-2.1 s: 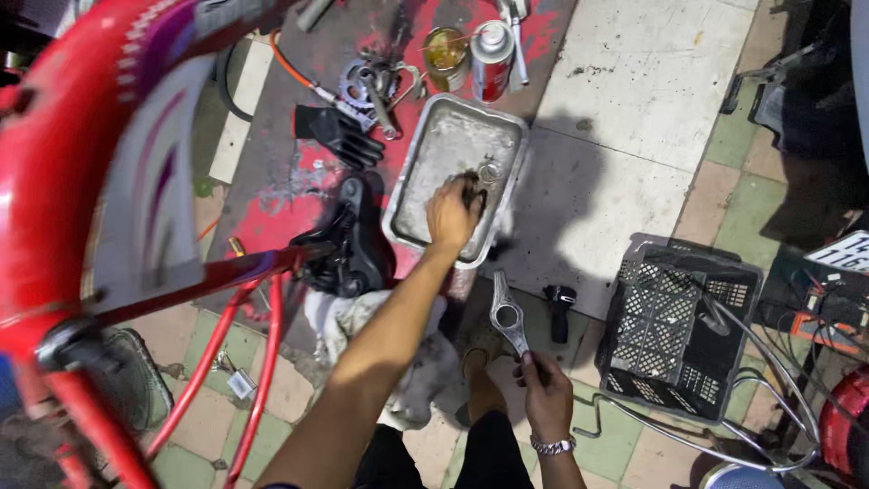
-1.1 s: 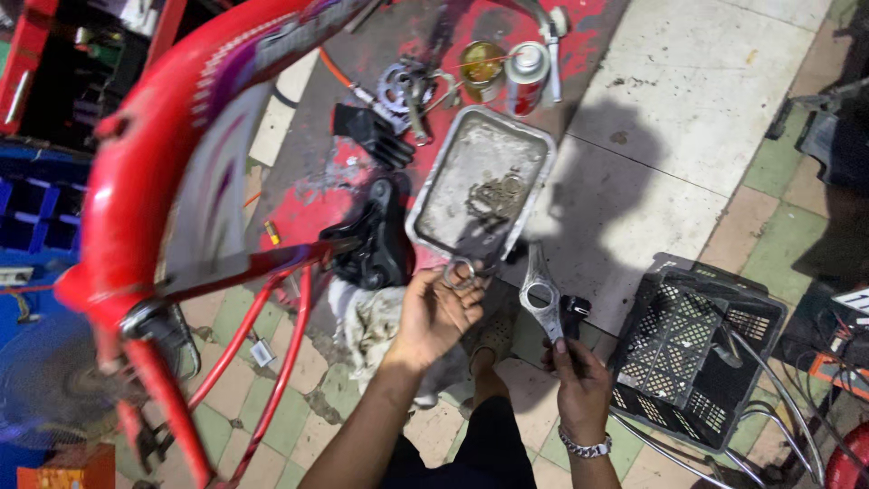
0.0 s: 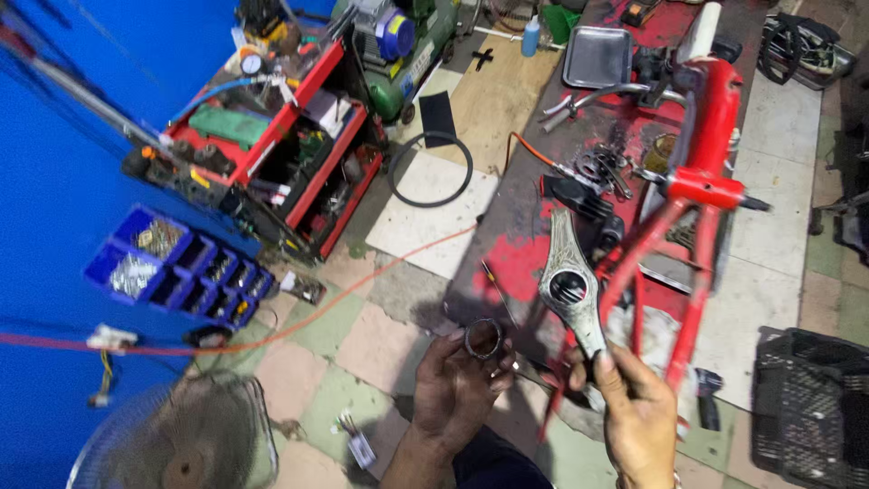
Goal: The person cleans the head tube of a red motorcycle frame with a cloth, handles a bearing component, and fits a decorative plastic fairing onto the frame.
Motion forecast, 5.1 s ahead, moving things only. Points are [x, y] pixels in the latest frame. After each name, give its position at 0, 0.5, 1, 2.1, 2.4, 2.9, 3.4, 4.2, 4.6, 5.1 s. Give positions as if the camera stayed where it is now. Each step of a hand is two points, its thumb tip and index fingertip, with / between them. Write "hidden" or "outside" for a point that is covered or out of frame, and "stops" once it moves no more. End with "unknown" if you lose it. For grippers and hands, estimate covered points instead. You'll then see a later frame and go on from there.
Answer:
flat metal bracket with round hole: [568, 287] [503, 192] [551, 188] [686, 192] [695, 190] [698, 187] [711, 178] [714, 193] [710, 197] [708, 202]
small metal lock ring: [482, 338] [438, 163] [509, 128] [661, 152] [669, 147] [673, 145] [681, 142] [676, 155] [679, 155] [685, 143]
left hand: [454, 335]/[490, 329] [420, 170]/[452, 163] [501, 128]/[526, 141] [659, 146]/[673, 173] [663, 140]/[681, 164] [665, 140]/[689, 161] [670, 135]/[703, 160] [652, 161]/[691, 172] [652, 163]/[691, 171] [656, 154]/[698, 164]
right hand: [599, 358]/[584, 347] [523, 261]/[518, 223] [546, 242]/[579, 240] [673, 223]/[684, 236] [681, 220]/[691, 236] [680, 218]/[690, 232] [685, 202]/[707, 213] [692, 211]/[710, 222] [694, 214]/[709, 223] [687, 215]/[701, 226]

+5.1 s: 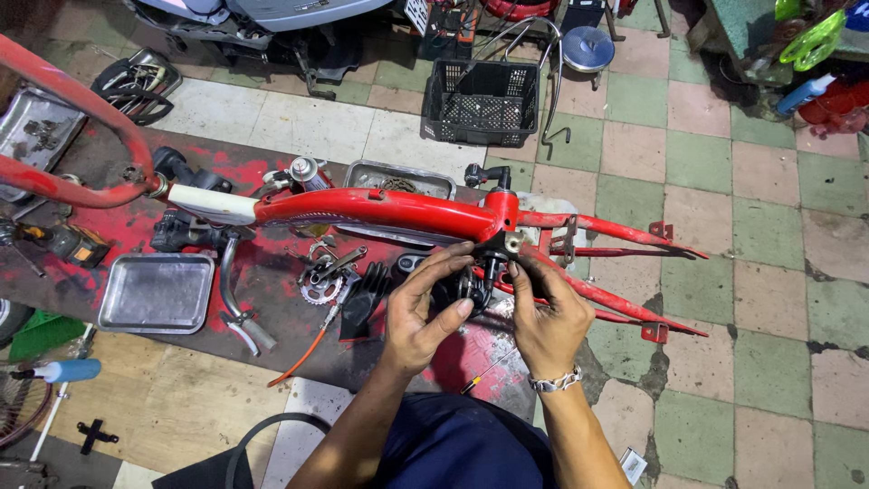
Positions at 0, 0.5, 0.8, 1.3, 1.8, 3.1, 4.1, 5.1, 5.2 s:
flat metal bracket with round hole: [497, 249] [491, 248] [492, 248] [490, 246] [479, 249] stops
small metal lock ring: [464, 284] [454, 281] [461, 282] [473, 274] [476, 273] [464, 264] [464, 266] [475, 268] [472, 267]
left hand: [469, 307]/[469, 263] [463, 302]/[450, 258] [474, 304]/[450, 258] [494, 287]/[461, 254] [494, 268]/[458, 257] [449, 268]/[452, 268] [472, 268]/[448, 261] [491, 277]/[455, 262] [488, 273]/[451, 259]
right hand: [516, 267]/[526, 256] [510, 266]/[520, 255] [510, 265]/[520, 254] [504, 264]/[511, 252] [510, 269]/[510, 255] [489, 260]/[487, 246] stops

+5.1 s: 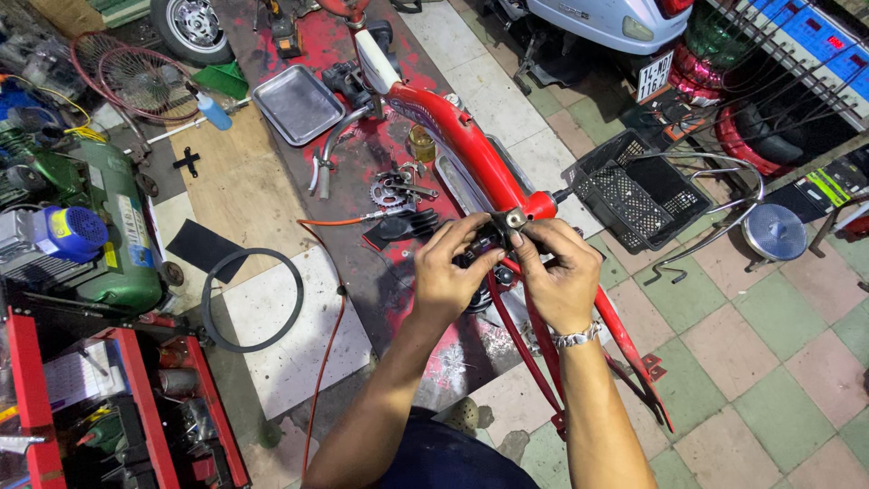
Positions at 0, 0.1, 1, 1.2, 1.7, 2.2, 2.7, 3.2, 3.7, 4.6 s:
left hand: [500, 253]/[485, 216] [501, 251]/[486, 216] [485, 223]/[491, 239] [484, 219]/[495, 244] [483, 228]/[481, 228] [504, 248]/[488, 215] [482, 221]/[494, 248] [490, 225]/[490, 244] [492, 226]/[488, 242] [495, 226]/[484, 225]

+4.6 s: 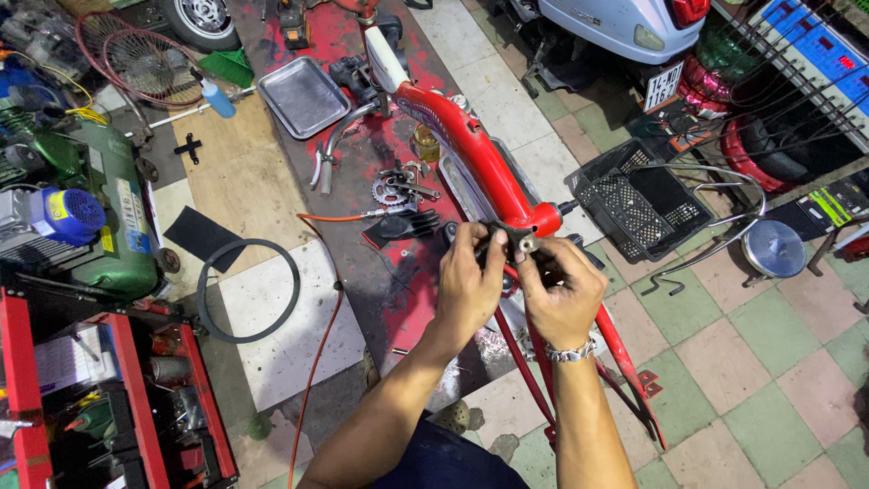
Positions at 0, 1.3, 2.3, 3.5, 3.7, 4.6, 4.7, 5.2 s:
left hand: [500, 235]/[488, 233] [508, 245]/[490, 225] [510, 246]/[494, 228] [185, 383]/[205, 360] [100, 347]/[120, 327] [148, 61]/[157, 60] [155, 75]/[160, 82] [177, 43]/[182, 50]
right hand: [522, 251]/[535, 244] [526, 248]/[538, 242] [529, 251]/[541, 248] [359, 373]/[365, 357] [296, 353]/[303, 346] [157, 46]/[149, 60] [146, 23]/[139, 39] outside

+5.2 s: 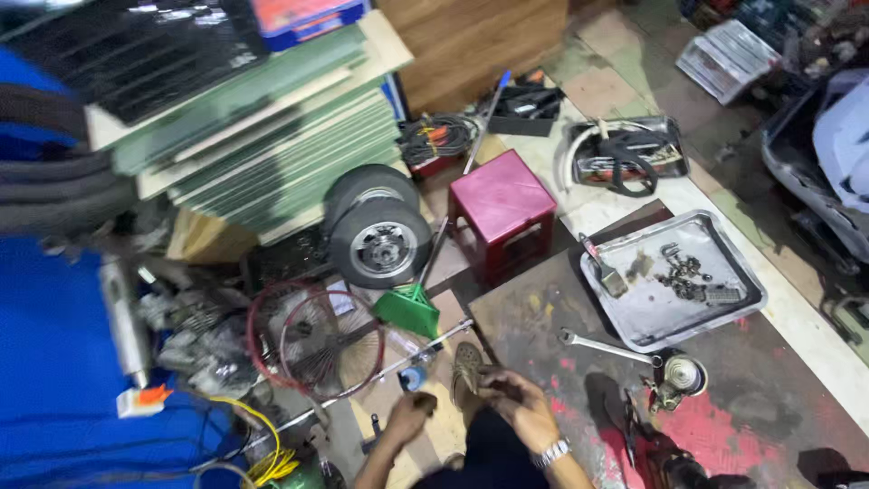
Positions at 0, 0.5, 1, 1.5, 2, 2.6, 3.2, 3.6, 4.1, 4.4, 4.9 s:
orange teardrop chain guard: [604, 166] [604, 166] [604, 166] [604, 166] [604, 166] [579, 135] [644, 128] [649, 167] [704, 335] [729, 463] outside
left hand: [435, 405]/[435, 403] [496, 243]/[495, 243] [558, 163]/[553, 166] [574, 136]/[570, 134] [609, 108]/[603, 110] [578, 110]/[573, 106] [647, 82]/[665, 55] [666, 111]/[681, 102] [735, 271]/[726, 281] [785, 402]/[783, 408] outside
right hand: [495, 403]/[489, 386] [576, 221]/[561, 224] [605, 157]/[601, 163] [604, 150]/[599, 154] [615, 146]/[613, 152] [616, 116]/[611, 119] [670, 121]/[668, 124] [700, 189]/[691, 186] [743, 397]/[746, 398] outside outside

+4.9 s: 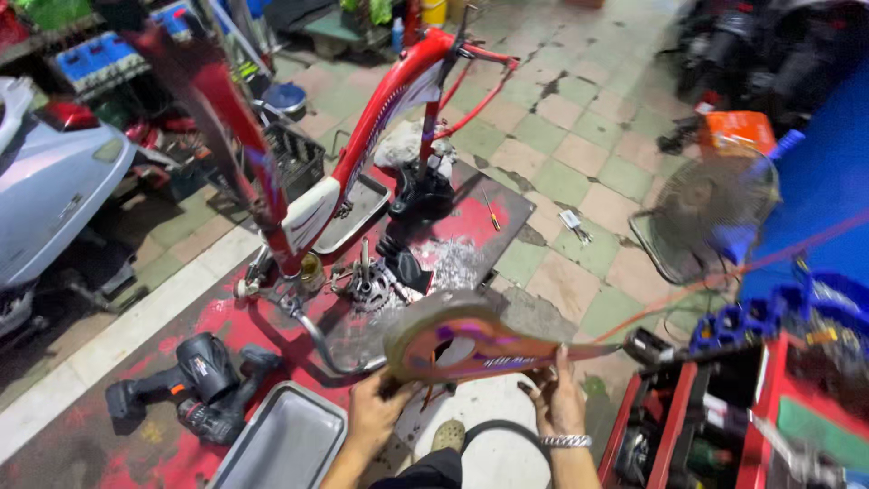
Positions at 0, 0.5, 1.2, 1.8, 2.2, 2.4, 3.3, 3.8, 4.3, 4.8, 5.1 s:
orange teardrop chain guard: [478, 349] [536, 116] [494, 87] [498, 79] [498, 92] [499, 100] [517, 149] [501, 150] [505, 89] [491, 76] [485, 74]
left hand: [416, 389]/[414, 373] [483, 150]/[460, 136] [488, 86]/[465, 80] [475, 100]/[452, 98] [477, 111]/[454, 110] [482, 120]/[458, 118] [499, 202]/[477, 203] [481, 202]/[460, 207] [505, 112]/[486, 103] [483, 79]/[466, 69] [476, 71]/[457, 63]
right hand: [567, 351]/[549, 365] [596, 116]/[572, 130] [525, 96]/[501, 121] [536, 80]/[516, 102] [535, 94]/[517, 113] [534, 101]/[515, 121] [544, 125]/[532, 141] [537, 128]/[525, 141] [523, 85]/[504, 103] [519, 80]/[494, 101] [516, 80]/[490, 101]

